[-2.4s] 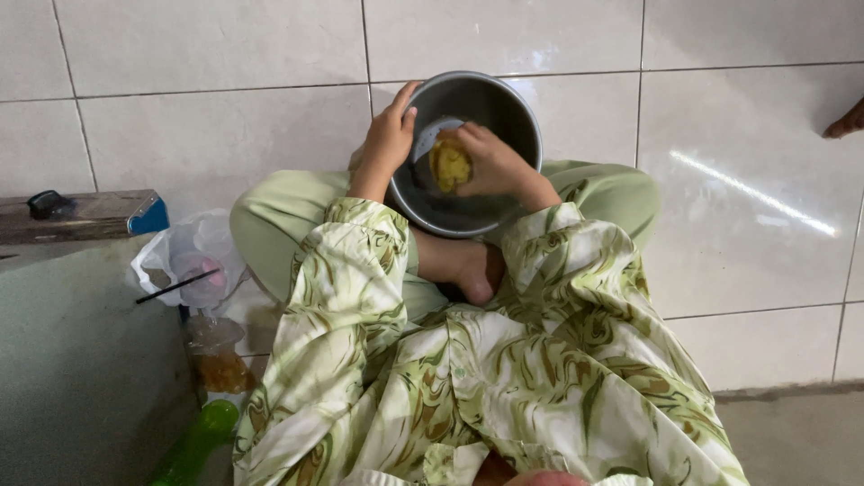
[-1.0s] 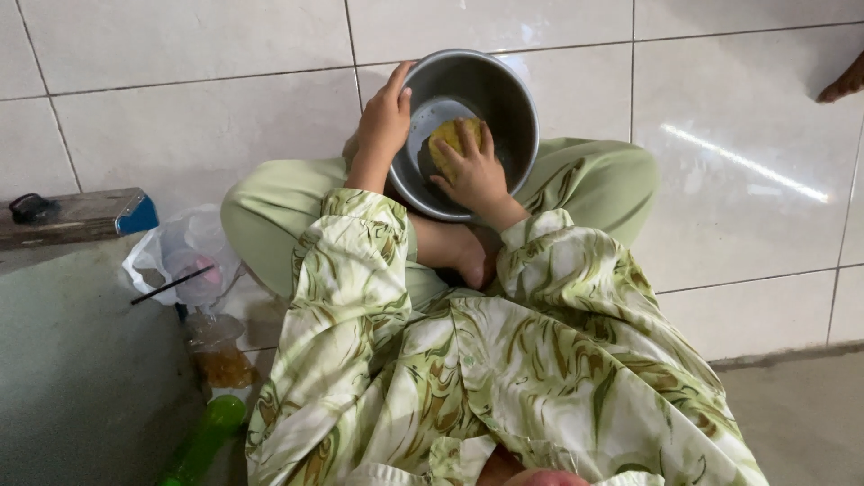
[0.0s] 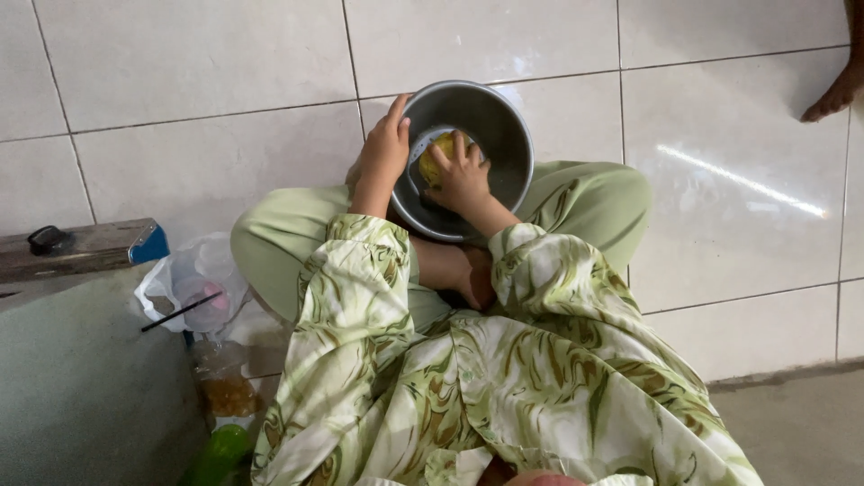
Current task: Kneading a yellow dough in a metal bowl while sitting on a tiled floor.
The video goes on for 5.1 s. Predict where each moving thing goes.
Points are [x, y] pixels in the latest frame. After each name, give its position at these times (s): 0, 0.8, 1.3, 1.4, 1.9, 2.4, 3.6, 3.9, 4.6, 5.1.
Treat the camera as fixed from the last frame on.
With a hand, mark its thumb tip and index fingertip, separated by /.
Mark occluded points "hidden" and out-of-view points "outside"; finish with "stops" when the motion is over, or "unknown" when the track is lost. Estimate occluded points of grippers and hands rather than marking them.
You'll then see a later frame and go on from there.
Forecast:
yellow dough ball: [444, 159] [450, 183] [437, 173] [447, 171] [450, 175] [452, 174] [450, 159] [472, 166] [460, 170] [458, 172]
left hand: [406, 121]/[407, 96] [406, 121]/[409, 95] [402, 120]/[403, 96] [402, 122]/[402, 96] [404, 122]/[405, 98] [401, 126]/[399, 104] [410, 132]/[424, 98] [492, 169]/[474, 125] [467, 194]/[473, 148] [477, 193]/[487, 159]
right hand: [434, 193]/[435, 147] [447, 213]/[433, 164] [419, 171]/[426, 140] [438, 169]/[446, 140] [433, 201]/[447, 162] [445, 164]/[455, 141] [457, 189]/[453, 166] [526, 124]/[535, 101] [515, 143]/[516, 101] [513, 143]/[517, 98]

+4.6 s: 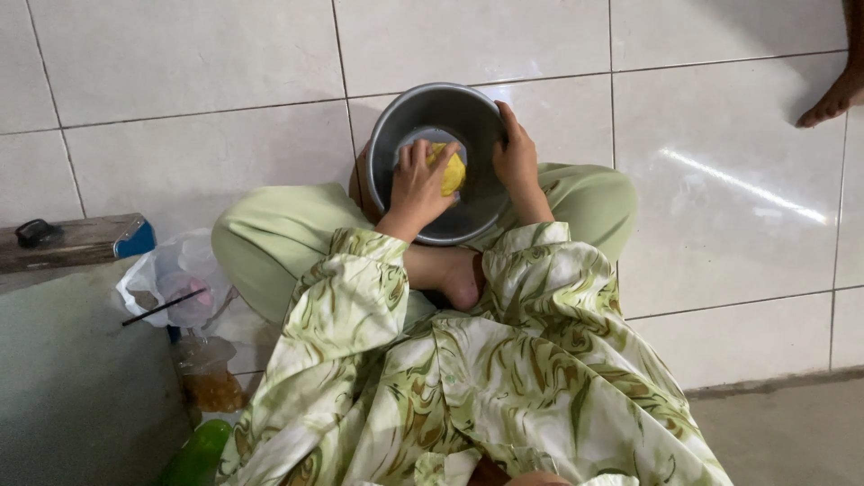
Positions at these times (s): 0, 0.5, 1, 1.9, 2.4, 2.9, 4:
left hand: [449, 194]/[454, 147] [462, 193]/[473, 159] [449, 174]/[430, 152] [445, 176]/[442, 145] [442, 201]/[439, 149] [454, 174]/[442, 145] [444, 171]/[437, 141]

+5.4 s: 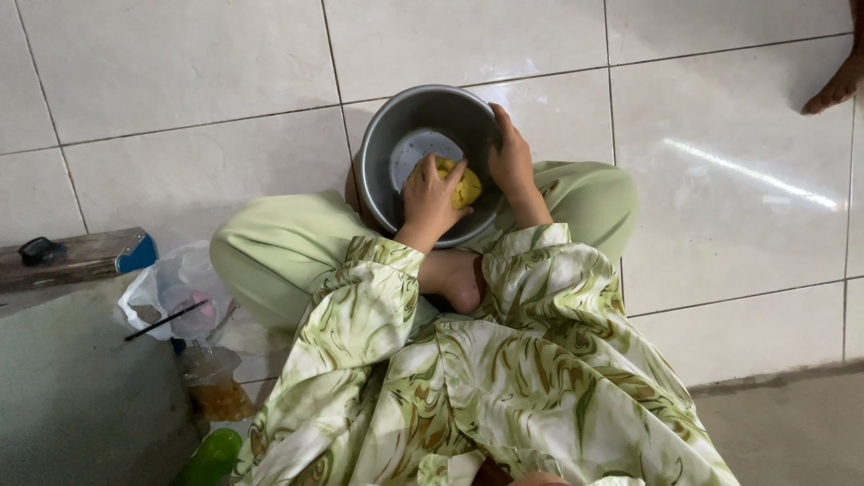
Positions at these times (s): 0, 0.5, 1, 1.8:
yellow dough ball: [452, 184] [454, 167] [428, 169] [439, 163]
left hand: [466, 211]/[463, 163] [462, 180]/[458, 147] [449, 206]/[450, 151] [431, 191]/[431, 133]

